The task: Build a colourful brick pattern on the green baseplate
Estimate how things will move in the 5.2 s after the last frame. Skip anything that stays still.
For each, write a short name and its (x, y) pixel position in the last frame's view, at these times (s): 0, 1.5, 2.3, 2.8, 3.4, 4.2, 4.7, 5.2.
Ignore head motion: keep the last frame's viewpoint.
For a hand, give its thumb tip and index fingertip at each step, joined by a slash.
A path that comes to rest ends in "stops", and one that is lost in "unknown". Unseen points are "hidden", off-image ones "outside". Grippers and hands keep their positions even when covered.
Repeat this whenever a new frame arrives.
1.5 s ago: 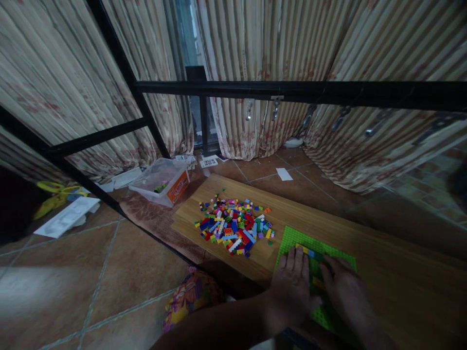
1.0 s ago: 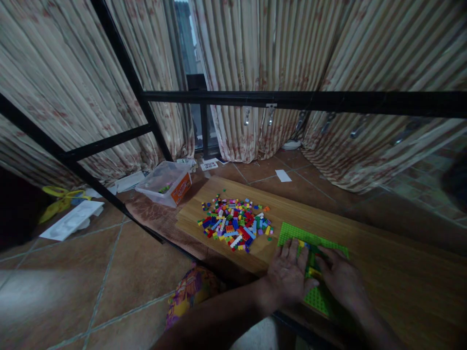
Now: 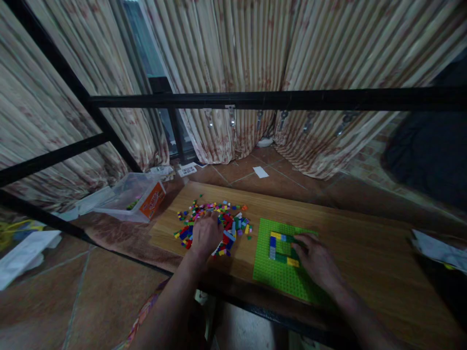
dark blue brick: hidden (285, 243) (293, 237) (284, 241) stops
left hand: (219, 224)/(219, 216) (275, 253)/(273, 238) (278, 258)/(274, 240) (276, 244)/(275, 232) (281, 237)/(281, 230) (282, 238)/(278, 233) (268, 237)/(268, 230) (268, 246)/(269, 242)
right hand: (297, 244)/(293, 239) (287, 246)/(284, 240) (296, 240)/(298, 240) (290, 247)/(288, 243) (294, 239)/(295, 234) (288, 241)/(292, 237) (302, 252)/(302, 242) (288, 261)/(287, 235)

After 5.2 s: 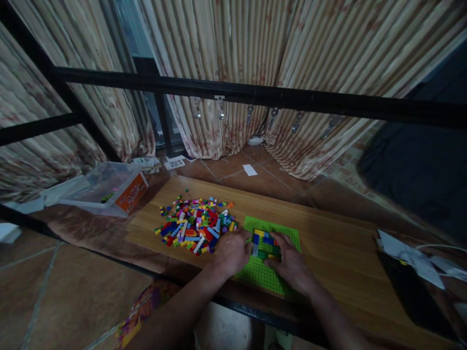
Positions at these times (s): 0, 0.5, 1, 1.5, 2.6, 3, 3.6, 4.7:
small orange brick: hidden hidden hidden hidden hidden hidden (199, 216) (276, 237)
left hand: (250, 243)/(252, 240) (258, 265)/(257, 254) (251, 253)/(251, 251) (213, 244)/(211, 241) (191, 232)/(195, 228) (182, 235)/(188, 230) (198, 221)/(198, 219) (262, 241)/(263, 244)
right hand: (269, 258)/(269, 233) (262, 264)/(263, 242) (259, 265)/(263, 241) (268, 256)/(270, 233) (272, 250)/(272, 241) (271, 249)/(273, 240) (274, 244)/(273, 237) (279, 240)/(278, 241)

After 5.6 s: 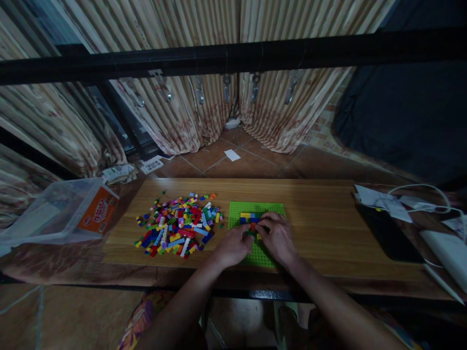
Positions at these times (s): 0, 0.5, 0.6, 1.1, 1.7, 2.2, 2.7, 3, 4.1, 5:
left hand: (253, 238)/(256, 228) (255, 243)/(253, 227) (255, 245)/(253, 227) (252, 247)/(255, 231) (249, 241)/(250, 227) (265, 250)/(259, 228) (269, 251)/(260, 227) (269, 249)/(261, 226) unknown
right hand: (258, 225)/(256, 229) (257, 223)/(257, 227) (257, 223)/(257, 228) (257, 223)/(258, 227) (272, 213)/(269, 219) (268, 215)/(266, 221) (260, 224)/(260, 227) (260, 224)/(260, 226) (206, 207)/(205, 206) (212, 229)/(212, 229)

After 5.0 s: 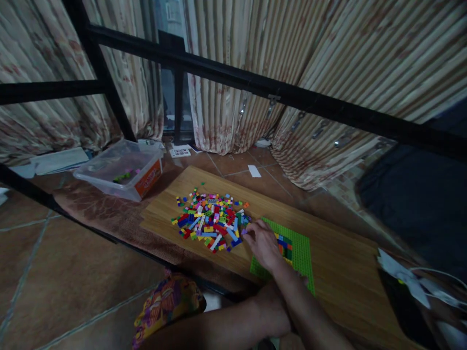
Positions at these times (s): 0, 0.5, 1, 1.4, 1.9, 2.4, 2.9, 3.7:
small lilac brick: (244, 233) (294, 249) (290, 252) (288, 251) stops
right hand: (246, 234)/(246, 233) (297, 252)/(297, 251) (291, 251)/(288, 250) (290, 251)/(287, 250) (290, 250)/(289, 247) (292, 246)/(290, 248) (290, 245)/(289, 248) (296, 244)/(292, 245)

